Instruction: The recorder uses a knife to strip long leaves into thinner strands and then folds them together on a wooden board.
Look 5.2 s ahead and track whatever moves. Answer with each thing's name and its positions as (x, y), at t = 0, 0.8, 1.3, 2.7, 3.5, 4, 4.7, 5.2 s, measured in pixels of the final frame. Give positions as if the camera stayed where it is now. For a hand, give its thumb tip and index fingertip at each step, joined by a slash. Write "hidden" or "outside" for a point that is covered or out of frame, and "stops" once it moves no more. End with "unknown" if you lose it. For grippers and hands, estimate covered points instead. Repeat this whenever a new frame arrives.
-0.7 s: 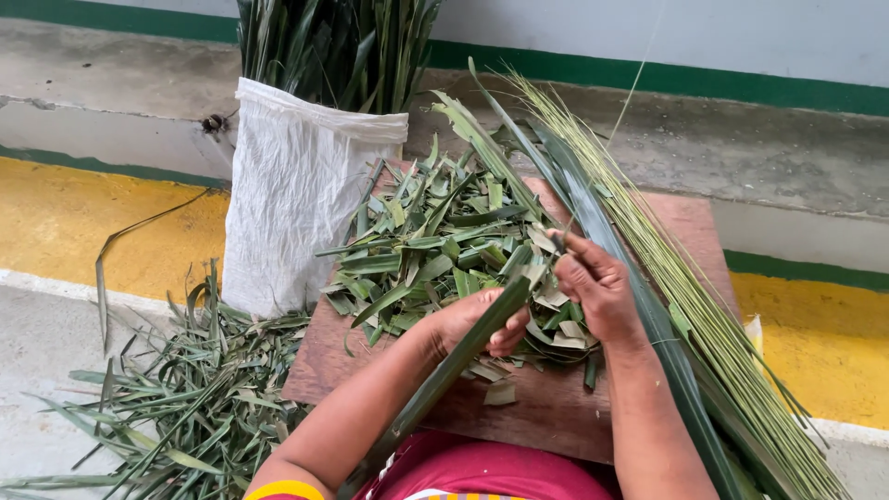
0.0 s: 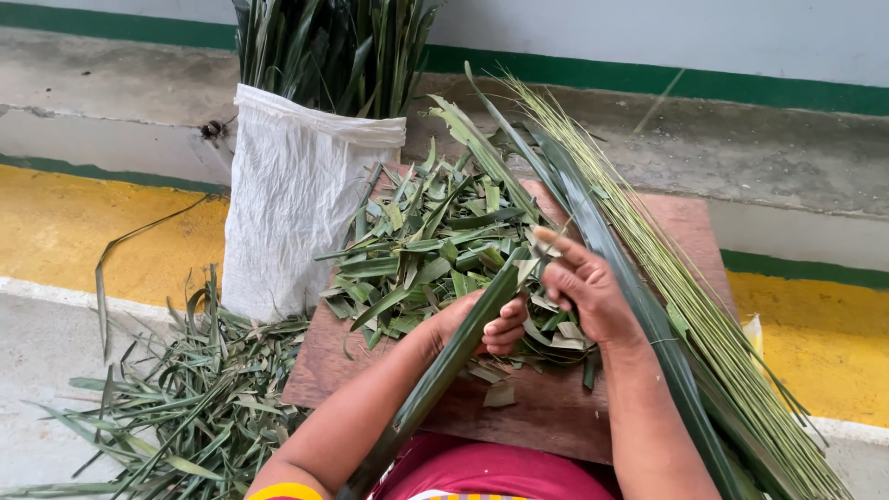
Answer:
long green palm leaf: (447, 361) (457, 359) (453, 378) (464, 353) (456, 352) (457, 352) (457, 368) (459, 362)
small knife: (543, 254) (528, 255) (598, 229) (538, 255) (532, 269) (513, 271) (589, 223) (522, 268)
left hand: (512, 298)/(502, 315) (522, 303)/(520, 286) (525, 325)/(516, 315) (518, 296)/(521, 293) (504, 271)/(510, 263) (505, 280)/(506, 267) (519, 299)/(521, 286) (517, 296)/(518, 278)
right hand: (552, 268)/(541, 237) (539, 268)/(529, 251) (602, 233)/(596, 224) (553, 265)/(542, 252) (529, 274)/(513, 263) (524, 280)/(511, 275) (584, 238)/(578, 219) (529, 280)/(518, 264)

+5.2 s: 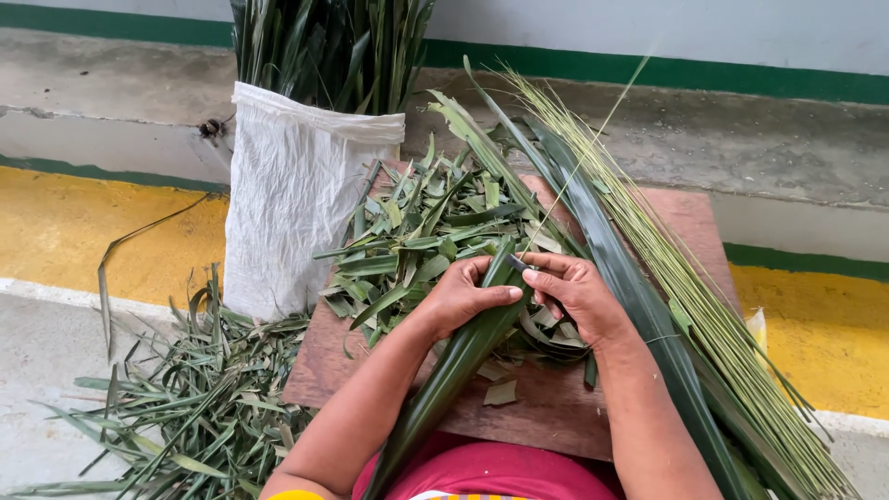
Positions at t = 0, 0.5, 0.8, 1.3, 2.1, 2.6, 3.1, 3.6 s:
long green palm leaf: (458, 358) (460, 364) (456, 369) (455, 352) (461, 338) (459, 341) (461, 344) (456, 351)
small knife: (521, 264) (521, 270) (565, 230) (532, 265) (533, 264) (517, 259) (516, 251) (563, 222)
left hand: (516, 291)/(517, 273) (522, 305)/(523, 286) (523, 314)/(525, 300) (510, 282)/(509, 268) (500, 270)/(504, 255) (500, 273)/(506, 257) (506, 280)/(513, 269) (505, 289)/(510, 280)
right hand: (528, 276)/(517, 260) (536, 277)/(523, 259) (570, 245)/(559, 234) (538, 266)/(521, 245) (528, 266)/(510, 253) (525, 270)/(510, 258) (525, 264)/(518, 245) (565, 243)/(561, 221)

